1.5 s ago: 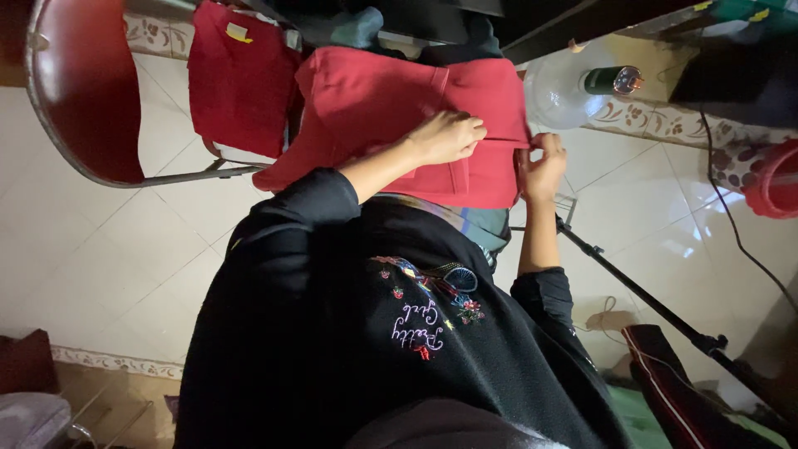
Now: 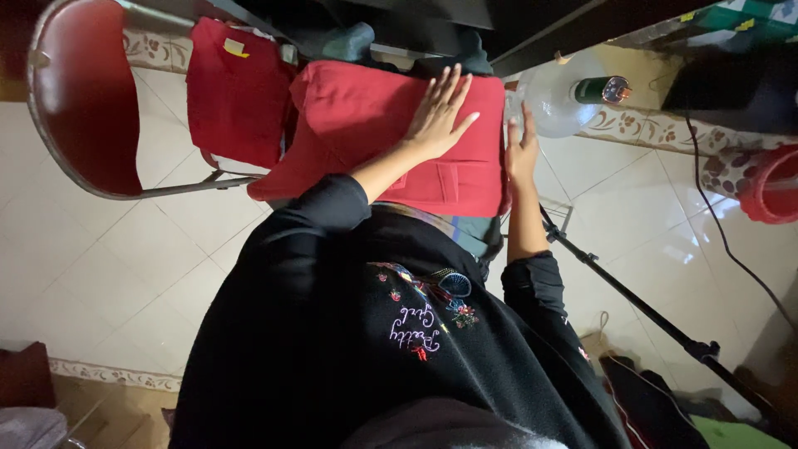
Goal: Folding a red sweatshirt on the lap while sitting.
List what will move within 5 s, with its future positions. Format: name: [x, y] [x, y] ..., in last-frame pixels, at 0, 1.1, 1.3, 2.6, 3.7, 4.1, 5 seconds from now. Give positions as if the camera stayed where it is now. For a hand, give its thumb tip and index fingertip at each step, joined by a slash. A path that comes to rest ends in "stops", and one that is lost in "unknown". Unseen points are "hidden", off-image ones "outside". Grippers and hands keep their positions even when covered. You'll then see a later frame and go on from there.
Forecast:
left hand: [478, 115]/[468, 71] [494, 151]/[498, 107] [492, 173]/[501, 136] [501, 164]/[501, 131] [507, 174]/[494, 157] [506, 173]/[492, 166] [506, 104]/[500, 104]
right hand: [511, 118]/[520, 102] [509, 129]/[515, 110] [502, 143]/[504, 126] [516, 153]/[515, 142] [507, 151]/[500, 146] [516, 141]/[528, 148] [479, 187]/[481, 162]

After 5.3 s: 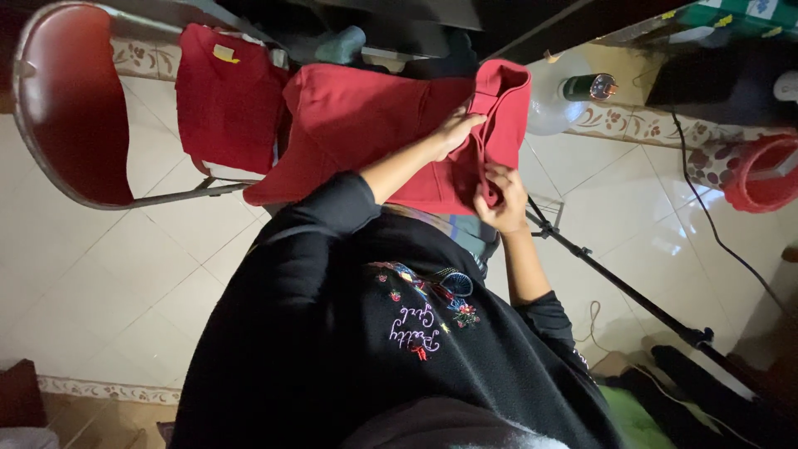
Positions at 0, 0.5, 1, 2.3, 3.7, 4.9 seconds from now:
red sweatshirt: [393, 133] [393, 135] [391, 135] [381, 133] [374, 134] [371, 172]
left hand: [484, 116]/[489, 105] [467, 134]/[457, 99] [455, 143]/[449, 97] [464, 84]/[438, 102] [437, 176]/[453, 160] [442, 115]/[432, 97]
right hand: [477, 189]/[489, 174] [466, 194]/[464, 183] [510, 153]/[510, 152] [501, 77]/[500, 77] [502, 136]/[506, 134] [494, 123]/[490, 119]

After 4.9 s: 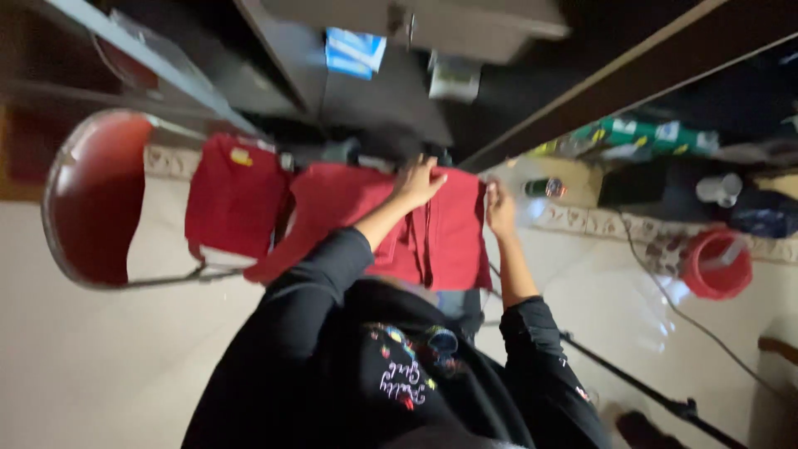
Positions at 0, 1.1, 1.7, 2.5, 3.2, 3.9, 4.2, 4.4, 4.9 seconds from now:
red sweatshirt: [380, 222] [384, 245] [386, 251] [380, 246] [385, 245] [401, 241] [405, 233] stops
left hand: [446, 175]/[437, 159] [429, 187]/[423, 187] [431, 196]/[423, 194] [464, 229]/[459, 201] [465, 221]/[457, 192] [465, 214]/[456, 185] [475, 227]/[474, 201] [484, 279]/[491, 252] [480, 281]/[482, 273]
right hand: [491, 183]/[487, 180] [464, 186]/[463, 193] [465, 190]/[468, 200] [461, 210]/[463, 195] [476, 202]/[482, 187] [497, 204]/[490, 207] [514, 235]/[512, 224] [502, 260]/[507, 238] [511, 280]/[517, 258]

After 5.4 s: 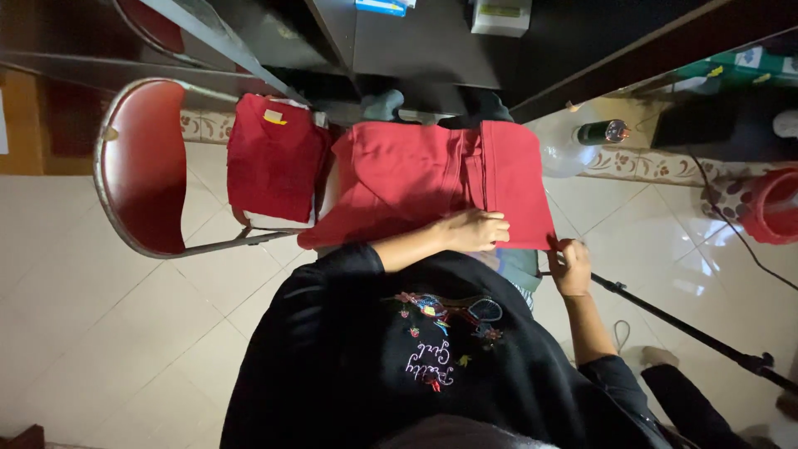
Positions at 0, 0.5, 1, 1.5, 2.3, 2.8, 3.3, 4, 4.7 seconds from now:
red sweatshirt: [434, 185] [428, 181] [426, 183] [420, 178] [445, 166] [482, 173] [428, 169] [363, 157] [368, 164]
left hand: [494, 245]/[500, 240] [519, 224]/[530, 201] [517, 232]/[522, 189] [516, 255]/[533, 216] [571, 241]/[587, 238] [610, 266]/[635, 250] [503, 246]/[492, 239] [325, 190]/[318, 187] [314, 182]/[307, 161]
right hand: [551, 247]/[555, 242] [562, 217]/[565, 197] [549, 193]/[541, 186] [535, 150]/[521, 156] [567, 127]/[569, 122] [633, 129]/[636, 124] [588, 131]/[570, 104] [350, 81]/[351, 67] [340, 96]/[339, 77]

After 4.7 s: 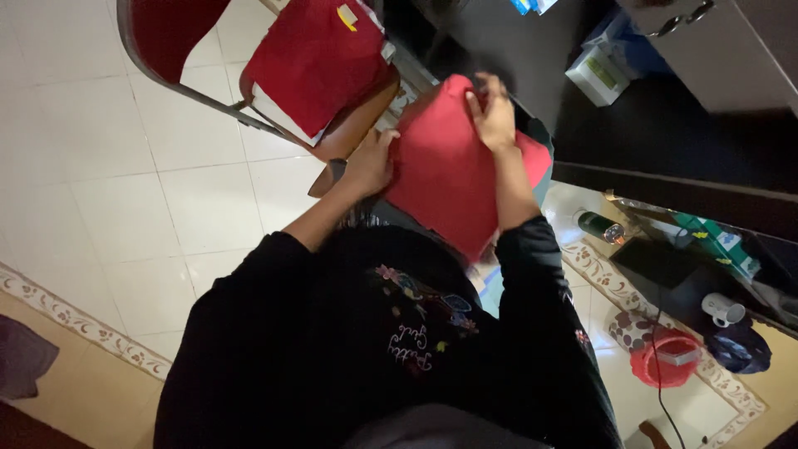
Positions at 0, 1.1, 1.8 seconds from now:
left hand: [391, 156]/[397, 132] [411, 155]/[390, 100] [397, 177]/[399, 150]
right hand: [470, 90]/[481, 72] [395, 217]/[421, 163] [478, 211]/[478, 191]

